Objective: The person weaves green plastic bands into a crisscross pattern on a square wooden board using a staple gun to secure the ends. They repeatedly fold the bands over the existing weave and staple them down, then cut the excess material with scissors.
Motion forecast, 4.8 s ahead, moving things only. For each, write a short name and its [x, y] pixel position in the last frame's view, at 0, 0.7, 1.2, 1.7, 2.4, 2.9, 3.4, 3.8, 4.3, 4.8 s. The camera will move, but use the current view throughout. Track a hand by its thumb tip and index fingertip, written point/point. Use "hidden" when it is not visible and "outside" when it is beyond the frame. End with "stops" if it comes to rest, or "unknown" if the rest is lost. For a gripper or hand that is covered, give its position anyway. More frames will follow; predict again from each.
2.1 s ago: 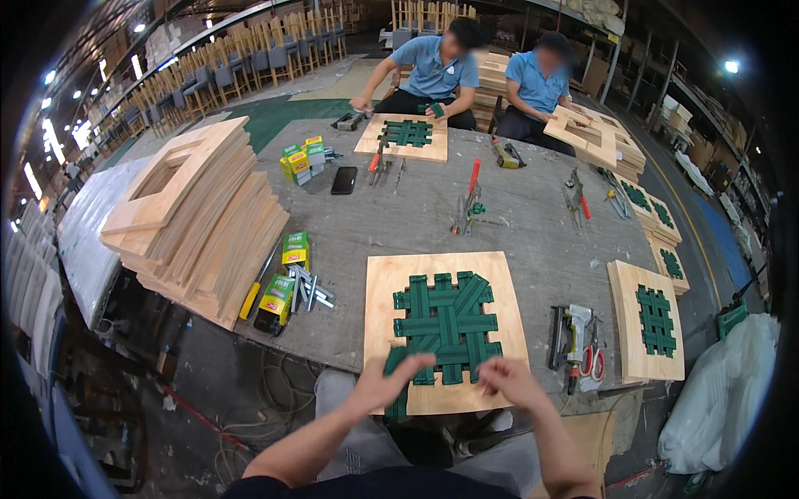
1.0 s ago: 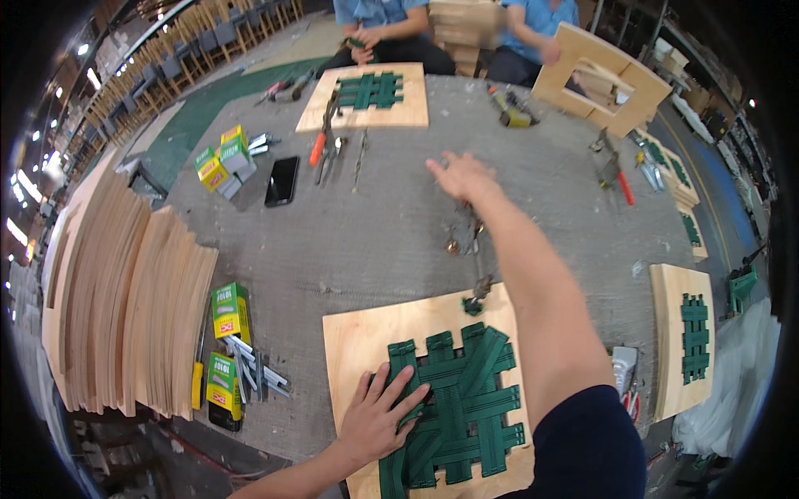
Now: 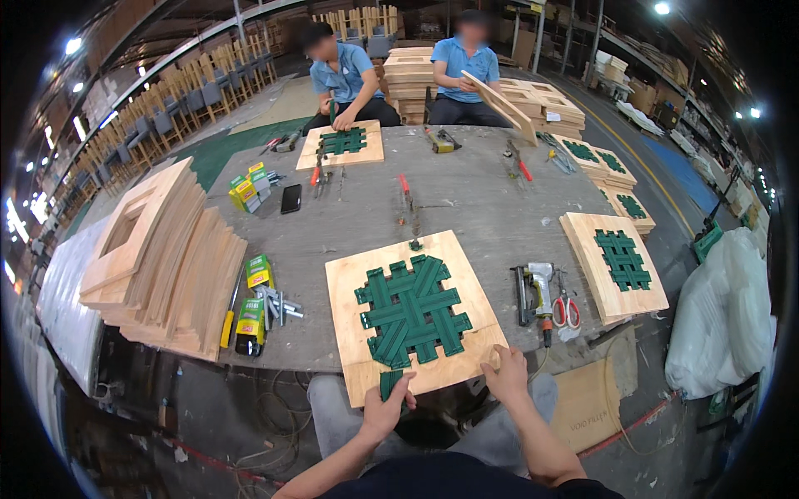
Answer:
long green webbing band: [391, 384] [412, 398] [405, 364] [444, 363] [428, 347] [419, 346] [416, 344] [392, 331] [396, 322] [395, 322]
left hand: [405, 380]/[414, 376] [397, 358]/[409, 364] [352, 276]/[357, 270] [388, 318]/[390, 309] [407, 316]/[400, 314] [410, 316]/[400, 316] [411, 313]/[401, 315] [378, 293]/[378, 300] stops
right hand: [485, 367]/[499, 345] [422, 421]/[414, 384] [441, 414]/[433, 409] [496, 405]/[498, 407] [434, 353]/[439, 330] [404, 337]/[414, 324] [400, 330]/[396, 323] [397, 318]/[402, 323] [393, 294]/[392, 308] [390, 292]/[392, 309]

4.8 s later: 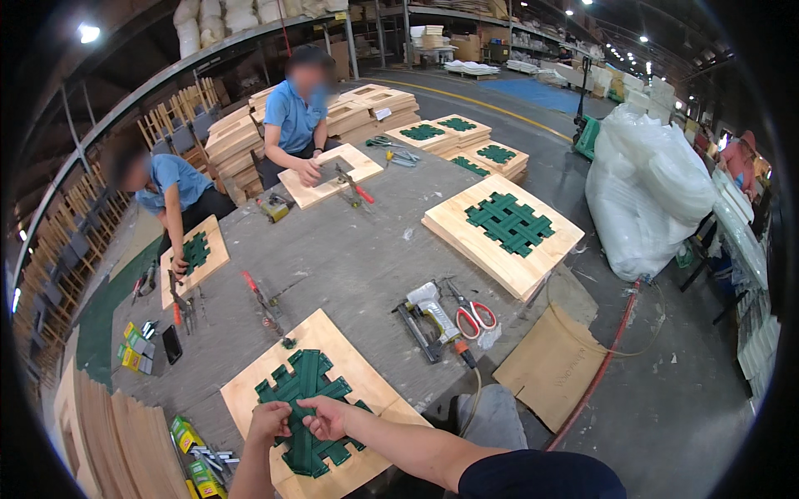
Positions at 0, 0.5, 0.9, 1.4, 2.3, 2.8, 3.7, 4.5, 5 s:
long green webbing band: [317, 422] [370, 429] [355, 429] [374, 419] [361, 417] [355, 422] [350, 411] [370, 420] [368, 415]
pneumatic staple gun: [429, 319] [429, 319] [429, 319] [429, 319] [429, 319] [429, 319] [429, 319] [429, 319] [437, 305]
left hand: [289, 406]/[291, 407] [286, 400]/[290, 404] [256, 399]/[251, 384] [270, 388]/[266, 388] [270, 398]/[275, 396] [274, 412]/[262, 403] [254, 405]/[254, 405] [273, 418]/[255, 406] [278, 411]/[259, 398]
right hand: [295, 399]/[306, 414] [408, 441]/[412, 424] [395, 465]/[399, 461] [453, 428]/[463, 424] [279, 394]/[273, 391] [278, 394]/[272, 392] [258, 390]/[260, 387] [382, 318]/[389, 312] [429, 303]/[434, 288]

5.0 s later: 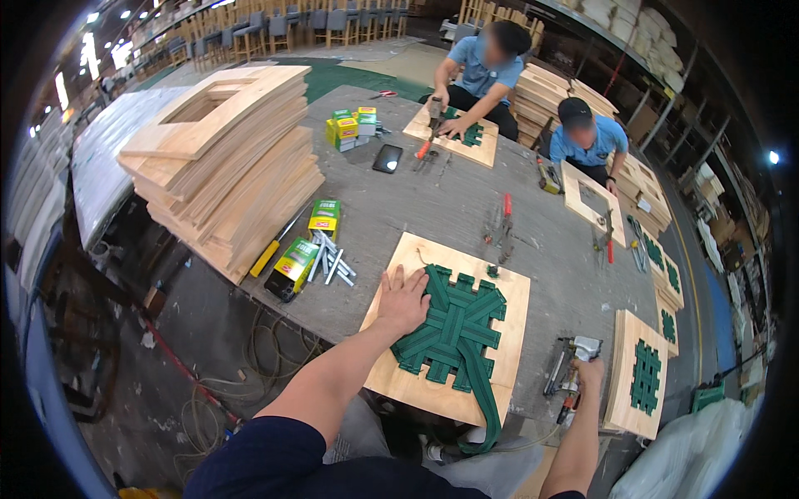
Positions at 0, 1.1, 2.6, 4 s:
long green webbing band: [477, 372] hidden [471, 374] [465, 390]
pneumatic staple gun: [574, 364] [458, 278] [455, 283] [557, 377]
right hand: [573, 358]/[583, 354] [439, 264]/[446, 269] [437, 271]/[444, 275] [501, 411]/[507, 415]

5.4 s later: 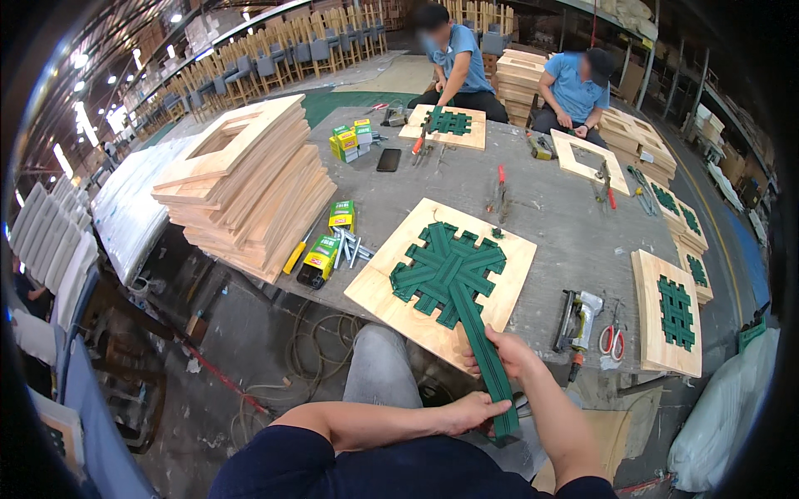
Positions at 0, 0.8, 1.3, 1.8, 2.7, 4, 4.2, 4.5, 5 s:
long green webbing band: [482, 347] [478, 331] [476, 351] [476, 362] [474, 344] [479, 343] [477, 344] [480, 346] [475, 343]
pneumatic staple gun: [578, 322] [578, 322] [578, 322] [578, 322] [578, 322] [590, 325] [587, 319] [518, 340] [490, 337]
left hand: [510, 403]/[509, 417] [461, 367]/[487, 325] [452, 367]/[483, 332] [445, 364]/[483, 341] [461, 411]/[462, 395] [495, 383]/[497, 376] [495, 383]/[494, 377] [496, 382]/[494, 373] [494, 376]/[497, 367]
right hand: [486, 328]/[468, 342] [478, 330]/[472, 341] [478, 370]/[468, 383] [479, 385]/[470, 398] [479, 384]/[476, 396] [592, 323]/[598, 325] [586, 311]/[591, 313] [514, 335]/[520, 332] [483, 341]/[488, 340]

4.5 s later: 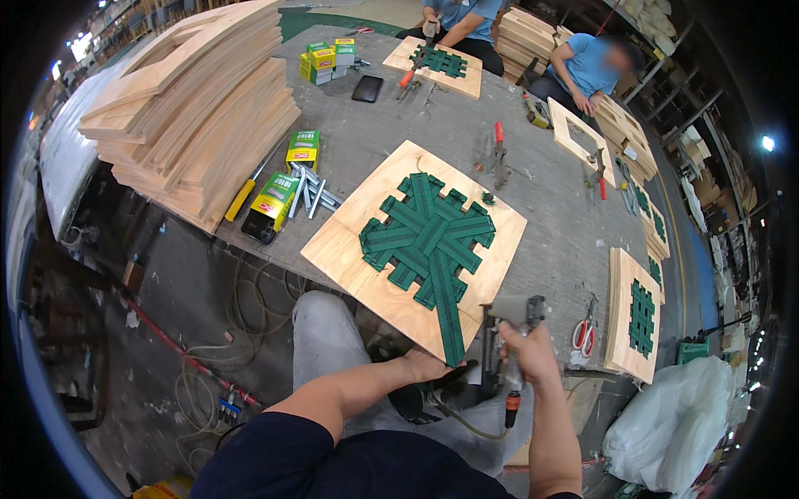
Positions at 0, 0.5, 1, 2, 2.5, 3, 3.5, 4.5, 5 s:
long green webbing band: [449, 322] [450, 325] [449, 328] [420, 333] [417, 310] [418, 309] [417, 308] [430, 297] [416, 315]
pneumatic staple gun: [512, 339] [479, 330] [469, 335] [491, 343] [481, 332] [469, 330] [477, 333] [548, 312] [548, 312]
red-handled scissors: [586, 331] [586, 331] [586, 331] [586, 331] [586, 331] [586, 331] [586, 331] [585, 326] [607, 314]
left hand: [463, 362]/[460, 351] [467, 362]/[471, 353] [463, 364]/[464, 356] [449, 284]/[448, 301] [451, 256]/[451, 272] [451, 257]/[452, 267] [449, 257]/[450, 269] [443, 316]/[438, 306] [442, 271]/[445, 287]
right hand: [499, 326]/[503, 321] [463, 327]/[466, 324] [452, 330]/[456, 329] [473, 330]/[479, 327] [462, 320]/[466, 318] [453, 321]/[458, 321] [460, 321]/[463, 315] [570, 332]/[581, 333] [595, 316]/[603, 296]

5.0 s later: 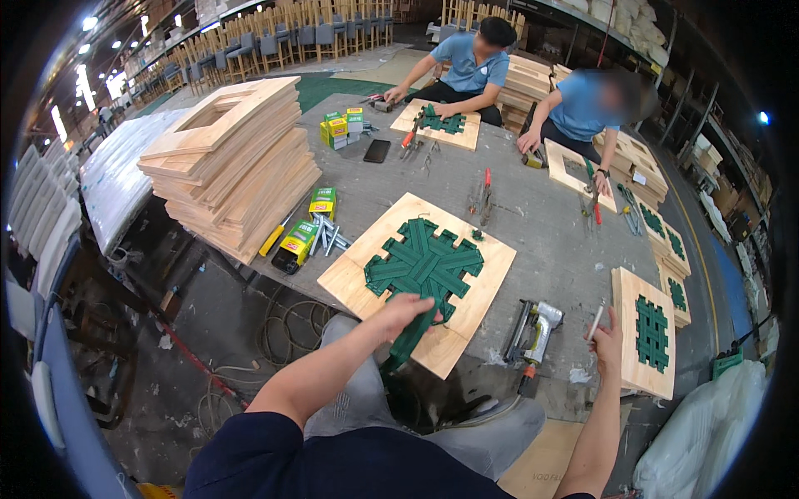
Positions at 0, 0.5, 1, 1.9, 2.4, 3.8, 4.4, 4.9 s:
square wooden board with green woven webbing: [423, 269] [423, 269] [423, 269] [423, 269] [423, 269] [423, 269] [423, 269] [500, 287]
long green webbing band: [411, 334] [407, 330] [406, 329] [390, 352] [409, 319] [410, 325] [429, 344] [410, 367]
red-handled scissors: [598, 323] [483, 334] [476, 331] [585, 352] [590, 340] stops
left hand: [432, 295]/[436, 310] [438, 282]/[440, 300] [435, 286]/[437, 303] [394, 341]/[406, 340] [437, 284]/[442, 266] [443, 285]/[453, 265] [432, 351]/[441, 347] [405, 325]/[429, 334]
right hand: [591, 330]/[599, 310] [476, 347]/[483, 320] [474, 344]/[473, 321] [580, 352]/[592, 344] [529, 241]/[532, 236] [497, 332]/[498, 336] [456, 364]/[449, 363] [560, 356]/[549, 339]

